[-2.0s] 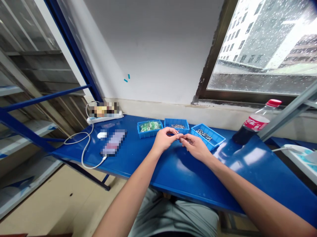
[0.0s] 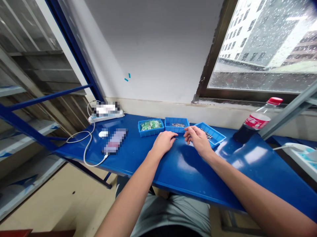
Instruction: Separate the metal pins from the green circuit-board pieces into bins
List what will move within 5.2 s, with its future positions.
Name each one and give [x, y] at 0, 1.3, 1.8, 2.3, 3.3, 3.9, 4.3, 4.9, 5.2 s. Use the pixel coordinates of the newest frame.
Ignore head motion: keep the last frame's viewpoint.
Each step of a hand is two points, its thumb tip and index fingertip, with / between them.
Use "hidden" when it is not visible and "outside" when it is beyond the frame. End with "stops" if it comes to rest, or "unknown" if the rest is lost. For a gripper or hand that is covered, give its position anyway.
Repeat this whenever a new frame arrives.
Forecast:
left hand: [175, 139]/[179, 136] [177, 133]/[180, 132] [180, 135]/[182, 133] [181, 139]/[180, 135] [181, 132]/[178, 132] [182, 134]/[175, 134] [183, 134]/[182, 134] [181, 132]/[182, 132] [176, 138]/[179, 134]
right hand: [189, 127]/[185, 130] [182, 137]/[178, 136] [181, 138]/[180, 137] [182, 136]/[183, 137] [180, 136]/[178, 136] [180, 137]/[177, 137] [180, 138]/[176, 139] [183, 133]/[181, 137] [188, 130]/[185, 133]

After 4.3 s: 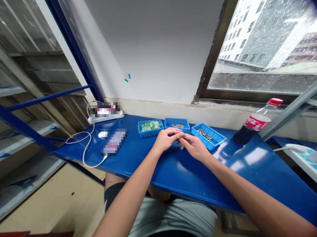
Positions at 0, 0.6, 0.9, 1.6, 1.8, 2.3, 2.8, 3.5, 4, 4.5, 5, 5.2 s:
small circuit-board piece with metal pin: hidden hidden hidden hidden hidden [174, 142] [179, 136] [180, 136] stops
left hand: [183, 135]/[182, 135] [181, 133]/[182, 132] [176, 139]/[179, 135] [171, 135]/[178, 133] [171, 130]/[176, 127] [173, 130]/[177, 128] [178, 135]/[182, 134] [179, 136]/[181, 133] [183, 137]/[183, 137] [178, 140]/[182, 136] [182, 136]/[183, 137] [181, 138]/[182, 136]
right hand: [180, 139]/[176, 140] [183, 134]/[181, 138] [188, 130]/[185, 133] [179, 138]/[177, 140] [171, 149]/[165, 147] [177, 146]/[170, 147] [181, 139]/[178, 139] [181, 137]/[181, 137] [183, 138]/[182, 137] [180, 138]/[181, 138] [183, 138]/[182, 137] [183, 139]/[181, 136]

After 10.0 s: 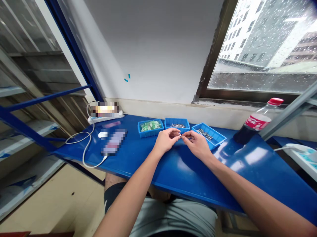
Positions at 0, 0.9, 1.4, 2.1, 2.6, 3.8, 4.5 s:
left hand: [179, 138]/[181, 133] [179, 138]/[181, 132] [173, 136]/[178, 134] [169, 135]/[166, 135] [175, 140]/[174, 140] [180, 139]/[184, 136] [181, 139]/[183, 134]
right hand: [181, 136]/[182, 137] [182, 138]/[184, 138] [193, 130]/[193, 129] [183, 142]/[182, 142] [180, 143]/[178, 142] [182, 139]/[183, 136] [183, 140]/[181, 138]

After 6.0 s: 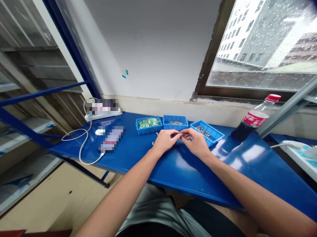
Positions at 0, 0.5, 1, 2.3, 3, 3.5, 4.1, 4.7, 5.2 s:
small circuit-board piece with metal pin: hidden hidden hidden hidden hidden hidden hidden [166, 139] [173, 139]
left hand: [182, 135]/[182, 135] [177, 138]/[181, 135] [182, 134]/[182, 137] [178, 135]/[179, 126] [180, 134]/[177, 127] [179, 134]/[180, 126] [180, 133]/[180, 127] [163, 119]/[165, 120] [172, 125]/[174, 127]
right hand: [182, 137]/[180, 134] [179, 137]/[181, 135] [182, 138]/[181, 136] [181, 134]/[180, 135] [181, 134]/[180, 134] [180, 136]/[181, 134] [182, 134]/[183, 133] [189, 133]/[184, 130] [178, 141]/[171, 142]

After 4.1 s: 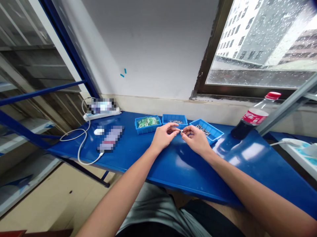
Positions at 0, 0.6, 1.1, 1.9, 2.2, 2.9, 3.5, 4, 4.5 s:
small circuit-board piece with metal pin: hidden [165, 138] [172, 138] [179, 133] stops
left hand: [179, 132]/[180, 126] [162, 118]/[164, 119] [171, 124]/[173, 125] [178, 136]/[182, 133] [178, 135]/[181, 132] [180, 132]/[181, 135] [176, 135]/[180, 133] [180, 133]/[181, 135] [176, 135]/[180, 131]
right hand: [181, 133]/[183, 132] [188, 132]/[183, 128] [177, 140]/[170, 140] [180, 131]/[182, 132] [180, 132]/[181, 132] [181, 133]/[181, 131] [179, 135]/[181, 133] stops

